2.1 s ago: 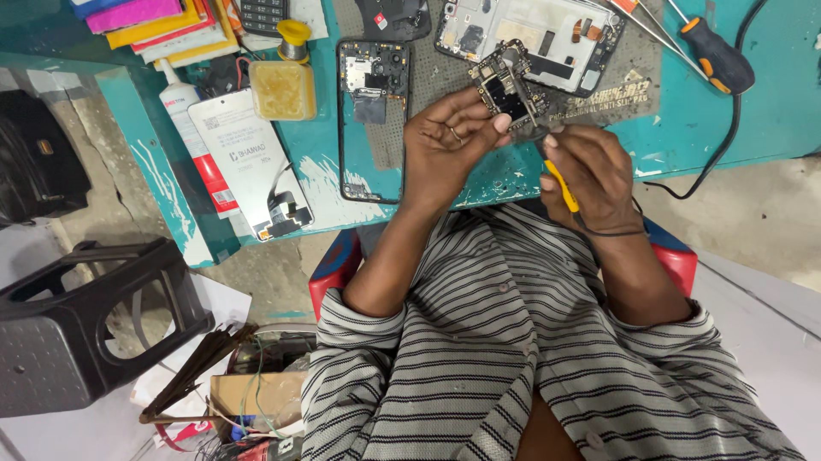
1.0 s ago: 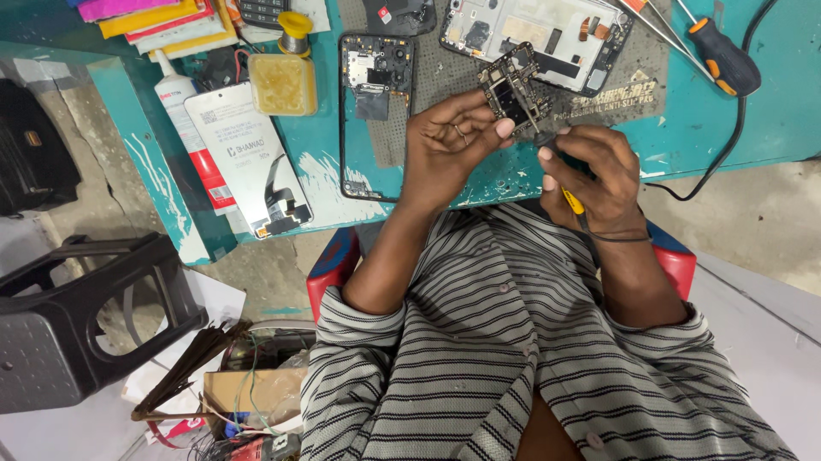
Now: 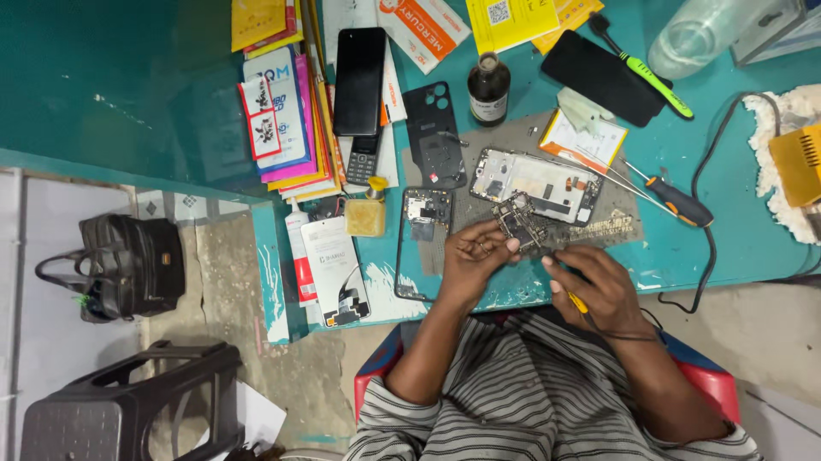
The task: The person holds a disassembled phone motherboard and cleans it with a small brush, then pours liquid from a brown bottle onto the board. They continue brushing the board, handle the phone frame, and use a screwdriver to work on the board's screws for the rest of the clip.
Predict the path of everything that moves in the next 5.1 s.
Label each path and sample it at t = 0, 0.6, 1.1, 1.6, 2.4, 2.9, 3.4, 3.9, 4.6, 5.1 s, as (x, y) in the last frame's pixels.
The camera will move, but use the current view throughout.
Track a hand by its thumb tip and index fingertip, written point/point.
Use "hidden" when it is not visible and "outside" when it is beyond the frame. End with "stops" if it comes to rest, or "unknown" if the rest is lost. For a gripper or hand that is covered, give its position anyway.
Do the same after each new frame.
phone motherboard: (520, 224) (516, 228) (517, 226) (508, 220) (512, 222) (519, 226) (500, 232) (502, 233) (520, 227) (521, 228)
yellow-handled soldering iron: (559, 274) (557, 277) (558, 275) (557, 277) (559, 277) (558, 277) (581, 284) (587, 279) (564, 269) (558, 269)
left hand: (513, 241)/(506, 216) (506, 251)/(500, 230) (504, 250)/(495, 227) (502, 244)/(491, 221) (506, 245)/(497, 225) (510, 251)/(501, 230) (494, 233)/(495, 226) (504, 232)/(501, 226) (512, 239)/(501, 205) (513, 243)/(495, 209)
right hand: (554, 280)/(545, 261) (555, 285)/(543, 268) (557, 286)/(547, 269) (561, 288)/(548, 274) (558, 288)/(551, 271) (556, 286)/(545, 271) (578, 295)/(577, 279) (586, 294)/(589, 277) (564, 285)/(561, 264) (556, 283)/(553, 265)

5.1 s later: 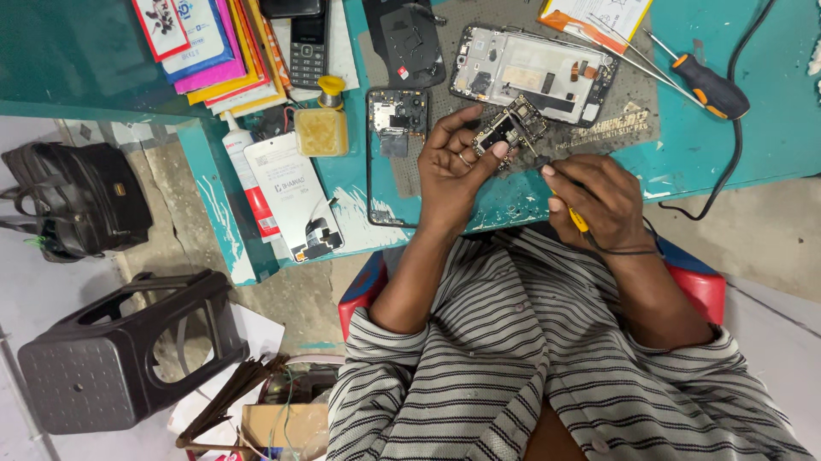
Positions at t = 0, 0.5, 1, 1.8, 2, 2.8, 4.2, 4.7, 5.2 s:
phone motherboard: (511, 131) (515, 135) (543, 124) (511, 136) (510, 135) (510, 137) (508, 139) (493, 148) (493, 145)
yellow-handled soldering iron: (552, 177) (565, 172) (588, 161) (556, 171) (553, 170) (558, 170) (557, 173) (584, 172) (558, 175)
left hand: (501, 149)/(480, 109) (507, 156)/(500, 129) (529, 146)/(523, 113) (496, 157)/(489, 129) (495, 156)/(487, 128) (495, 156)/(488, 128) (493, 159)/(486, 130) (481, 145)/(473, 108) (483, 140)/(448, 106)
right hand: (549, 192)/(546, 172) (562, 186)/(560, 164) (584, 173)/(577, 155) (554, 183)/(552, 162) (553, 185)/(547, 168) (561, 185)/(559, 159) (562, 184)/(557, 161) (594, 185)/(587, 158) (567, 190)/(562, 166)

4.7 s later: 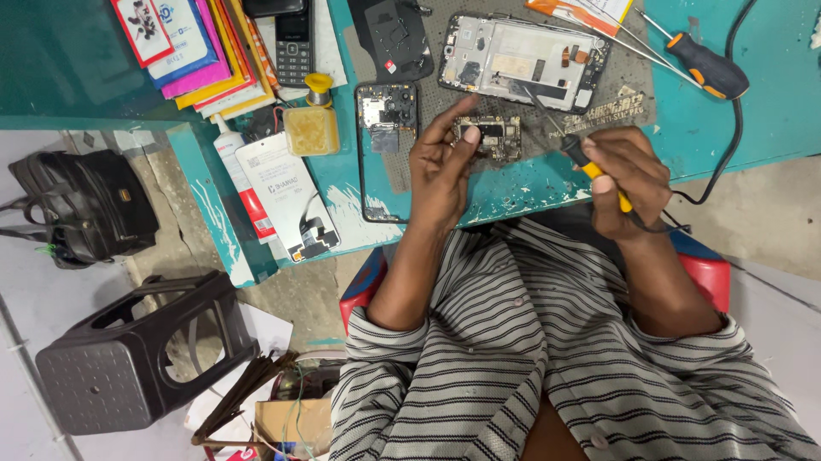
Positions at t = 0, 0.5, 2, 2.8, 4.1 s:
yellow-handled soldering iron: (582, 160) (556, 164) (601, 150) (604, 79) (548, 177)
left hand: (477, 136)/(468, 98) (479, 131)/(443, 98) (478, 133)/(438, 99) (485, 143)/(466, 109) (468, 128)/(457, 126)
right hand: (593, 172)/(585, 145) (566, 178)/(559, 155) (613, 183)/(602, 144) (544, 131)/(586, 74) (551, 184)/(549, 165)

